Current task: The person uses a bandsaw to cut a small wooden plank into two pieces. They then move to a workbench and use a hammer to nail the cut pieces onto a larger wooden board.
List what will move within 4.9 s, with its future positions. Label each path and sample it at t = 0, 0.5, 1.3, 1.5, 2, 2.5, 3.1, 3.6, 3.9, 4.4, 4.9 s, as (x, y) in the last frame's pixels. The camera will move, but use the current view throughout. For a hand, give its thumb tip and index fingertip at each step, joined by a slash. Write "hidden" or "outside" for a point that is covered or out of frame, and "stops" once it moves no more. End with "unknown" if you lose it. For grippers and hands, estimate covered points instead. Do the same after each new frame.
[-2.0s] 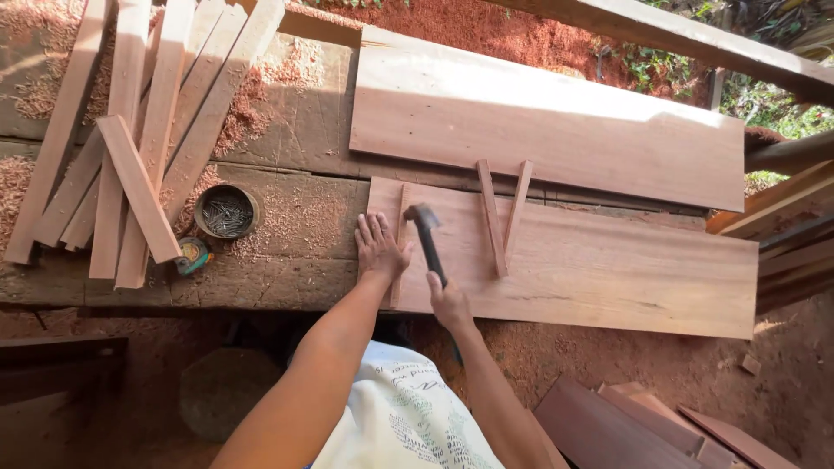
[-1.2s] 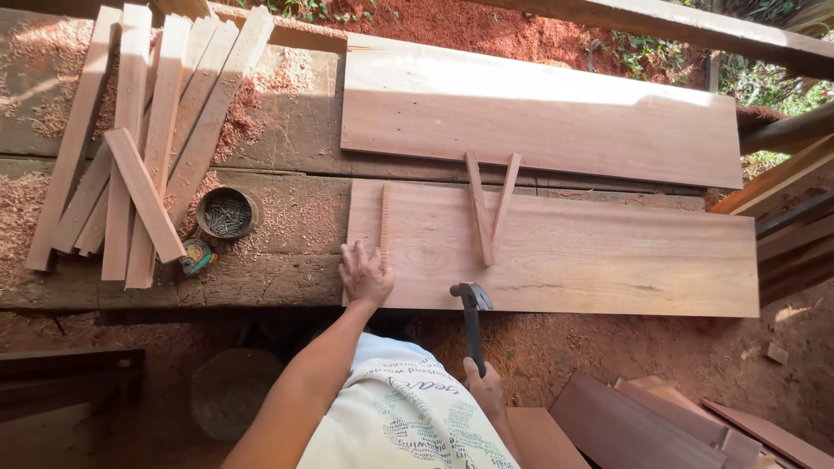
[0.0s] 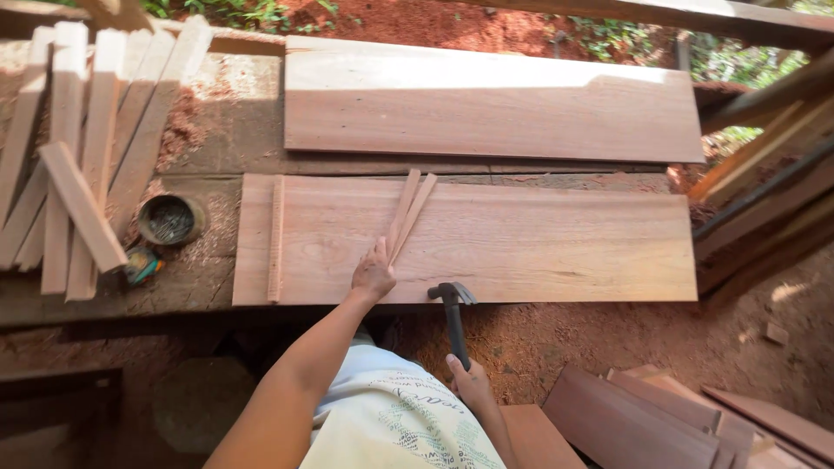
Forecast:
black-handled claw hammer: (455, 326) (465, 318) (474, 315) (524, 299) (555, 294) stops
round tin of nails: (169, 220) (169, 220) (257, 221) (328, 226) (338, 227) stops
short thin wooden strip: (400, 219) (383, 251) (383, 251) (383, 251) (386, 242) (485, 239) (426, 225) (420, 234) stops
short thin wooden strip: (412, 219) (398, 237) (398, 237) (398, 237) (399, 236) (494, 246) (497, 249) stops
left hand: (390, 266)/(382, 235) (259, 249)/(253, 248) (271, 251)/(265, 248) (334, 251)/(328, 247) (395, 285)/(377, 267) (499, 276)/(486, 267) (445, 265)/(429, 256) (508, 289)/(491, 272) (513, 289)/(495, 273) (516, 279)/(508, 273) (508, 281)/(505, 267)
right hand: (449, 357)/(455, 374) (466, 350)/(471, 369) (468, 345)/(468, 362) (513, 325)/(523, 325) (548, 323)/(559, 315) stops

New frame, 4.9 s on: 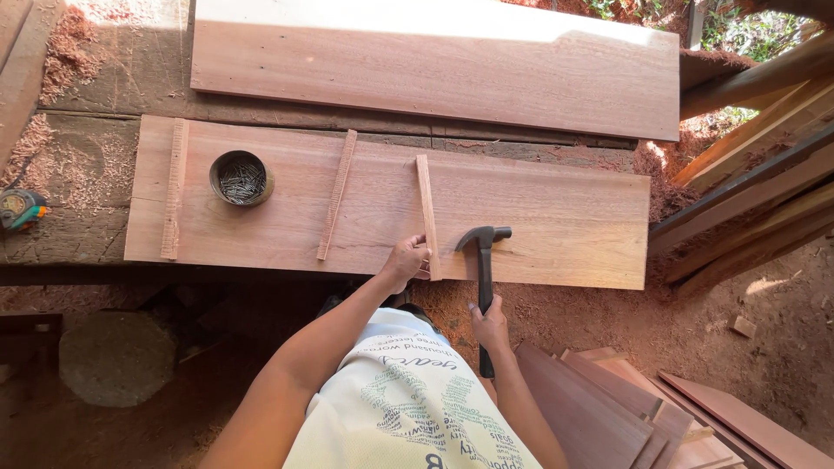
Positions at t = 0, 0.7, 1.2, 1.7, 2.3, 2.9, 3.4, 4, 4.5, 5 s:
short thin wooden strip: (427, 218) (432, 183) (415, 209) (421, 205) (420, 206) (420, 213) stops
left hand: (430, 253)/(433, 238) (400, 170)/(442, 188) (430, 227)/(422, 227) (426, 235)/(410, 216) (428, 234)/(410, 211) (364, 220)/(354, 211) (257, 186)/(247, 179) (248, 180)/(243, 177) (254, 182)/(249, 180) (252, 184)/(250, 177)
right hand: (471, 304)/(487, 297) (471, 304)/(486, 299) (470, 303)/(487, 296) (469, 303)/(485, 297) (468, 302)/(484, 296) (469, 306)/(487, 299) (469, 306)/(486, 301) (450, 310)/(470, 311) (444, 307)/(463, 306) (444, 312)/(460, 314)

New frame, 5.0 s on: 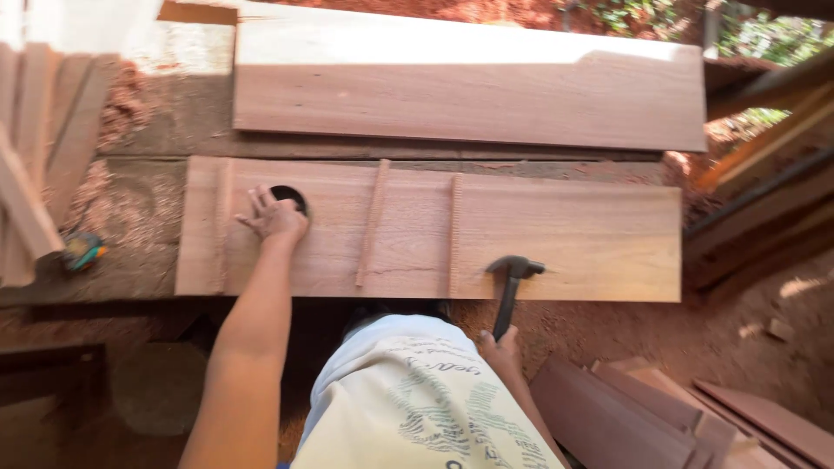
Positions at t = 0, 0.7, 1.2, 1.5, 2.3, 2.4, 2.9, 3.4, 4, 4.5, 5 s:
black-handled claw hammer: (508, 300) (509, 301) (513, 302) (513, 303) (534, 308) (536, 306) (541, 305) (547, 302) (550, 298) (523, 236) (512, 228)
short thin wooden strip: (455, 236) (455, 236) (455, 236) (455, 236) (456, 194) stops
left hand: (295, 215)/(293, 209) (279, 208)/(278, 203) (281, 204)/(277, 203) (333, 198)/(337, 195) (455, 197)/(455, 190) (456, 198)/(456, 190) (455, 194)/(453, 189) (456, 198)/(454, 190) (454, 198)/(453, 191) (459, 198)/(458, 191) (460, 206)/(457, 185)
right hand: (483, 332)/(499, 333) (487, 333)/(503, 331) (491, 333)/(507, 331) (492, 335)/(507, 334) (534, 346)/(547, 336) (540, 347)/(553, 337) (548, 345)/(558, 333) (560, 339)/(573, 336) (562, 335)/(572, 334) (528, 270)/(530, 261) (520, 257)/(526, 253)

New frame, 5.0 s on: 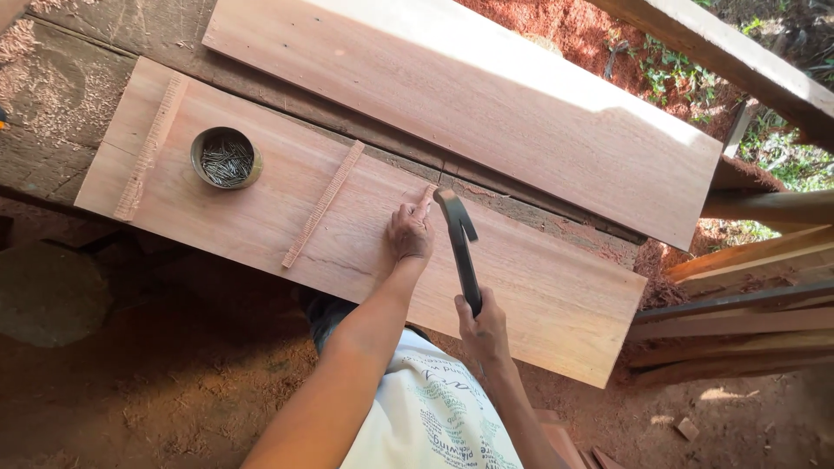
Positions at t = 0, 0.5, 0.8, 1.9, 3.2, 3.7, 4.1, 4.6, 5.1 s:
black-handled claw hammer: (464, 263) (484, 291) (495, 333) stops
short thin wooden strip: (426, 197) (427, 197) (411, 247) stops
left hand: (425, 217)/(430, 194) (427, 215)/(426, 194) (399, 221)/(393, 208) (408, 268)/(401, 239) (409, 265)/(402, 234) (409, 264)/(401, 235) (409, 263)/(403, 241) (406, 262)/(400, 236) (407, 252)/(389, 225)
right hand: (460, 297)/(469, 293) (476, 329)/(483, 331) (480, 368)/(481, 375) (473, 367)/(476, 378) stops

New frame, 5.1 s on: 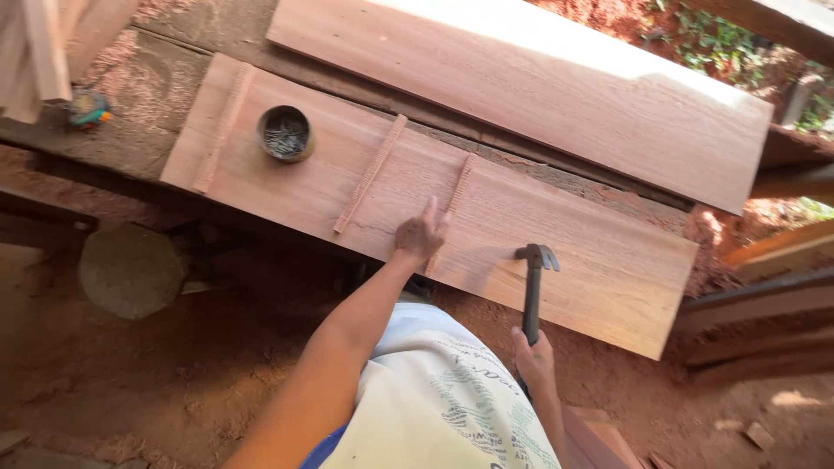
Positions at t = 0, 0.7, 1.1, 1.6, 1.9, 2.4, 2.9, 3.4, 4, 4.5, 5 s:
black-handled claw hammer: (532, 297) (527, 298) (528, 300) (527, 299) (528, 297) (528, 298) (525, 287) (513, 230) (499, 218) (505, 211) (526, 215)
short thin wooden strip: (452, 208) (464, 198) (463, 197) (462, 198) (464, 198) (464, 198) (466, 195) (468, 190) stops
left hand: (448, 217)/(430, 195) (460, 224)/(453, 201) (460, 225)/(452, 201) (461, 223)/(451, 201) (461, 223)/(453, 201) (462, 224)/(452, 200) (465, 221)/(453, 197) (465, 213)/(454, 195) stops
right hand: (515, 328)/(518, 336) (508, 331)/(510, 336) (509, 331)/(510, 336) (508, 329)/(510, 334) (508, 327)/(510, 333) (508, 328)/(510, 332) (510, 316)/(515, 322) (504, 257)/(507, 260) (500, 243)/(507, 250) (500, 235)/(505, 249) (511, 235)/(508, 247)

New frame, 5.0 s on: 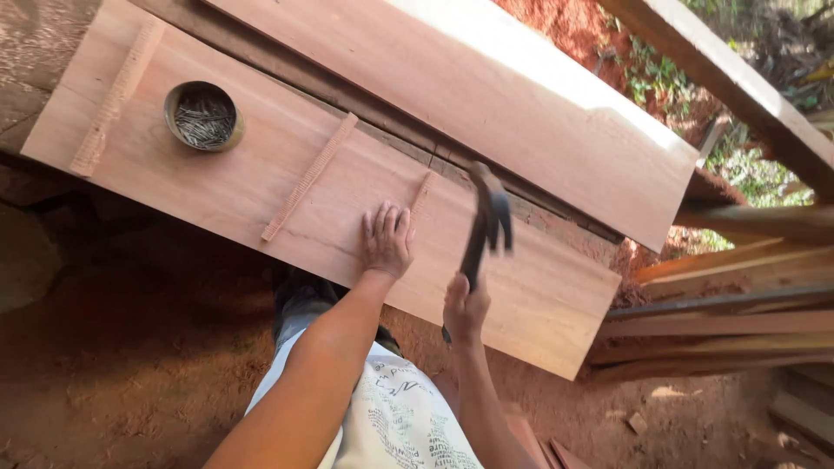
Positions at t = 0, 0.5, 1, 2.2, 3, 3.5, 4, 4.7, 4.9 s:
black-handled claw hammer: (476, 245) (451, 247) (461, 333) (454, 379) stops
short thin wooden strip: (420, 199) (420, 199) (415, 209) (405, 234) stops
left hand: (413, 230)/(405, 208) (411, 232)/(405, 209) (406, 227)/(395, 202) (199, 102)/(203, 98) (368, 268)/(373, 262) (384, 262)/(386, 256) (388, 268)/(389, 261) stops
right hand: (458, 266)/(454, 274) (439, 267)/(439, 276) (449, 362)/(440, 372) (448, 387)/(437, 411) (452, 393)/(440, 410) stops

